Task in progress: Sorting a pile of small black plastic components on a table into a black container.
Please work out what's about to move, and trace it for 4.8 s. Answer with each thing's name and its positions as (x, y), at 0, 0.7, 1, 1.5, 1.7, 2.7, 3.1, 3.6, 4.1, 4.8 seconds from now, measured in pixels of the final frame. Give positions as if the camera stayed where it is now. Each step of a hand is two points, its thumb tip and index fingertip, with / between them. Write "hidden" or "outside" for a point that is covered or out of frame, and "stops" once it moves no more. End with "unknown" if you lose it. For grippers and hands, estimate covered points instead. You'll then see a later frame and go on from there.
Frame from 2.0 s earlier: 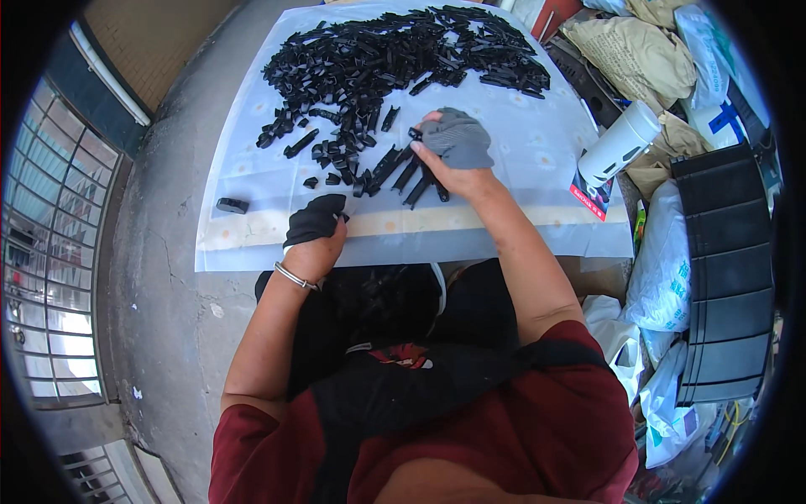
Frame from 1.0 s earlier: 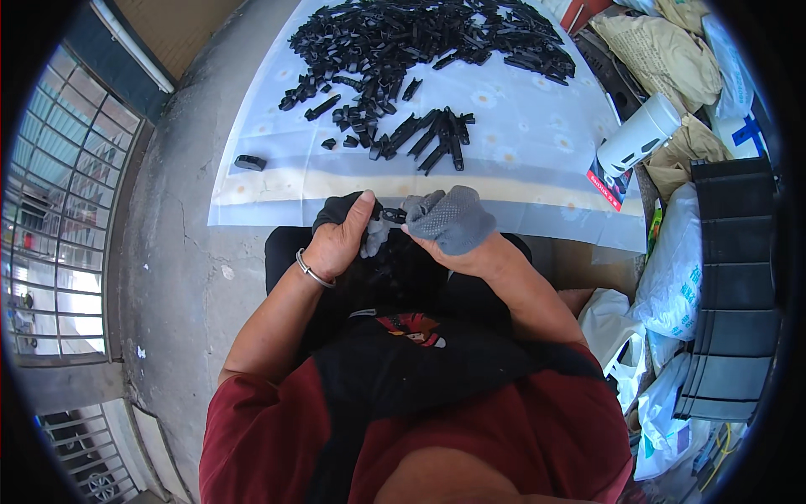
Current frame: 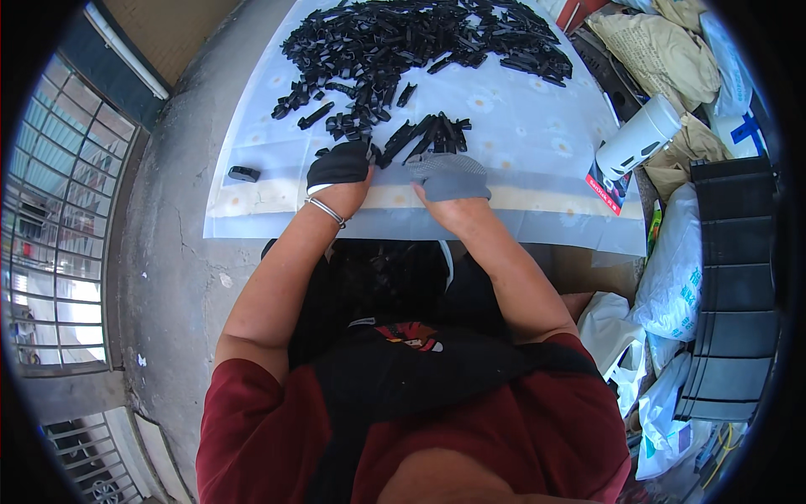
long black plastic clip: (421, 151) (382, 226) (395, 206) (388, 221) (387, 222) hidden hidden hidden hidden hidden
long black plastic clip: (451, 144) (451, 144) (451, 144) (451, 144) (451, 144) (423, 178) (392, 209) (381, 214) (378, 222) hidden
left hand: (369, 169)/(364, 151) (384, 228)/(381, 211) (359, 200)/(376, 214) (368, 204)/(370, 225) (373, 210)/(373, 227) (369, 195)/(368, 182) (375, 220)/(377, 213) (367, 207)/(373, 214) (359, 198)/(368, 218) (362, 187)/(352, 173)
right hand: (420, 178)/(421, 165) (387, 245)/(388, 227) (393, 230)/(396, 214) (403, 236)/(406, 227) (399, 240)/(400, 232) (423, 190)/(429, 166) (387, 222)/(400, 209) (386, 225)/(394, 215) (398, 234)/(402, 220) (406, 185)/(413, 175)

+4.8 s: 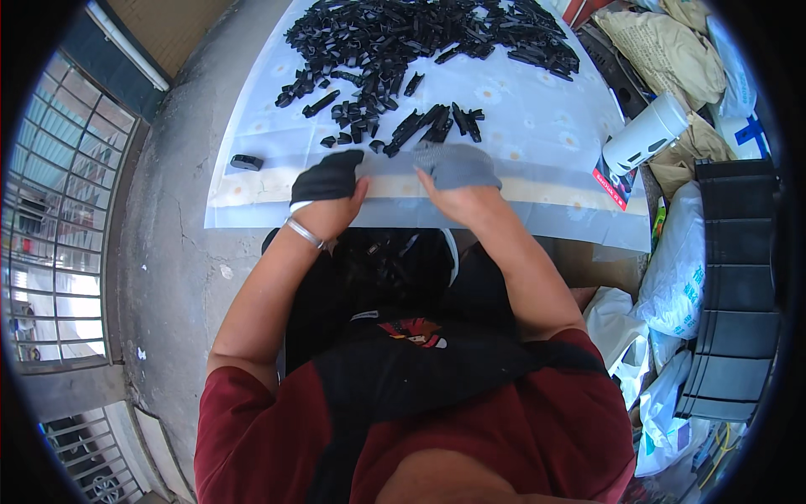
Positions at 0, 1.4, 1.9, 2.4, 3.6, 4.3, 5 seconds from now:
long black plastic clip: (428, 134) (396, 199) hidden hidden hidden hidden hidden
long black plastic clip: hidden hidden hidden hidden hidden (391, 202) (378, 215)
small black plastic cap: (377, 146) (376, 202) hidden hidden hidden hidden hidden
left hand: (368, 176)/(358, 162) (365, 189)/(378, 200) (382, 200)/(382, 217) (387, 147)/(381, 141) (370, 179)/(367, 179) (365, 184)/(381, 205) (366, 198)/(367, 217)
right hand: (412, 175)/(420, 164) (401, 221)/(404, 206) (393, 236)/(389, 220) (415, 147)/(402, 140) (433, 163)/(436, 152) (411, 219)/(411, 205) (399, 233)/(394, 227)

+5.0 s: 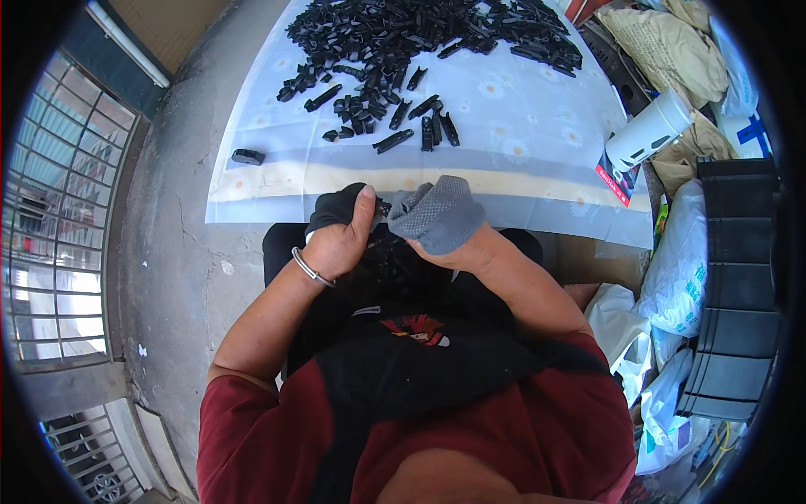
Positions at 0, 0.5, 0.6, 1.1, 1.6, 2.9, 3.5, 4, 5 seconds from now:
long black plastic clip: (393, 140) (393, 140) (393, 140) (393, 140) (400, 163) (381, 206) hidden hidden hidden
long black plastic clip: (450, 129) (450, 129) (450, 129) (450, 129) (450, 129) (450, 129) (450, 129) (451, 128) (442, 98)
small black plastic cap: (330, 135) (330, 135) (330, 135) (333, 137) (345, 164) hidden hidden hidden hidden
left hand: (371, 192)/(371, 211) (358, 179)/(349, 186) (330, 144)/(323, 145) (337, 141)/(335, 139) (345, 160)/(334, 148) (373, 191)/(372, 205) (363, 175)/(351, 167) (355, 152)/(350, 141) (341, 160)/(336, 145)
right hand: (404, 227)/(399, 221) (387, 228)/(389, 220) (386, 222)/(393, 214) (376, 233)/(382, 215) (396, 174)/(401, 158) (395, 220)/(392, 210) (448, 172)/(442, 159) (456, 155)/(445, 142) (445, 108)/(448, 103)

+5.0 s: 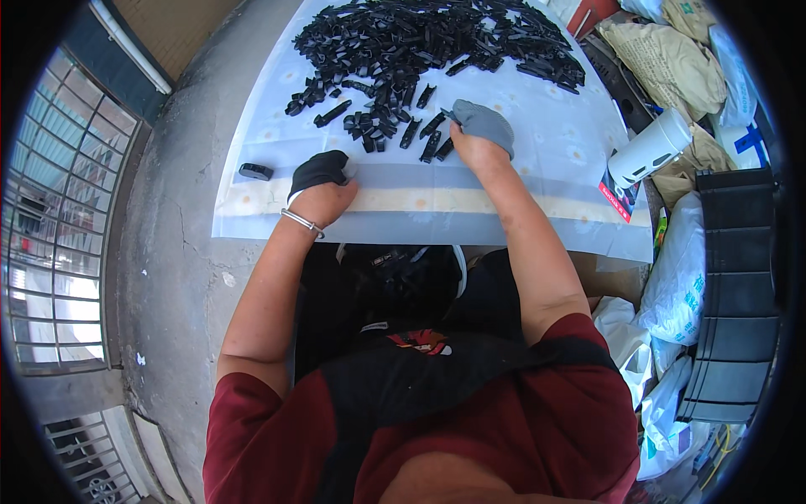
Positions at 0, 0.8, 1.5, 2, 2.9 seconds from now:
long black plastic clip: (448, 116) (392, 227) hidden hidden hidden
long black plastic clip: (445, 149) (445, 149) (445, 149) (440, 148) (402, 217)
left hand: (348, 177)/(342, 161) (388, 210)/(394, 212) (390, 213)/(390, 228) (368, 141)/(363, 127) (378, 225)/(377, 219)
right hand: (450, 126)/(454, 120) (394, 237)/(393, 216) (408, 246)/(405, 237) (441, 159)/(452, 154) (420, 222)/(413, 202)

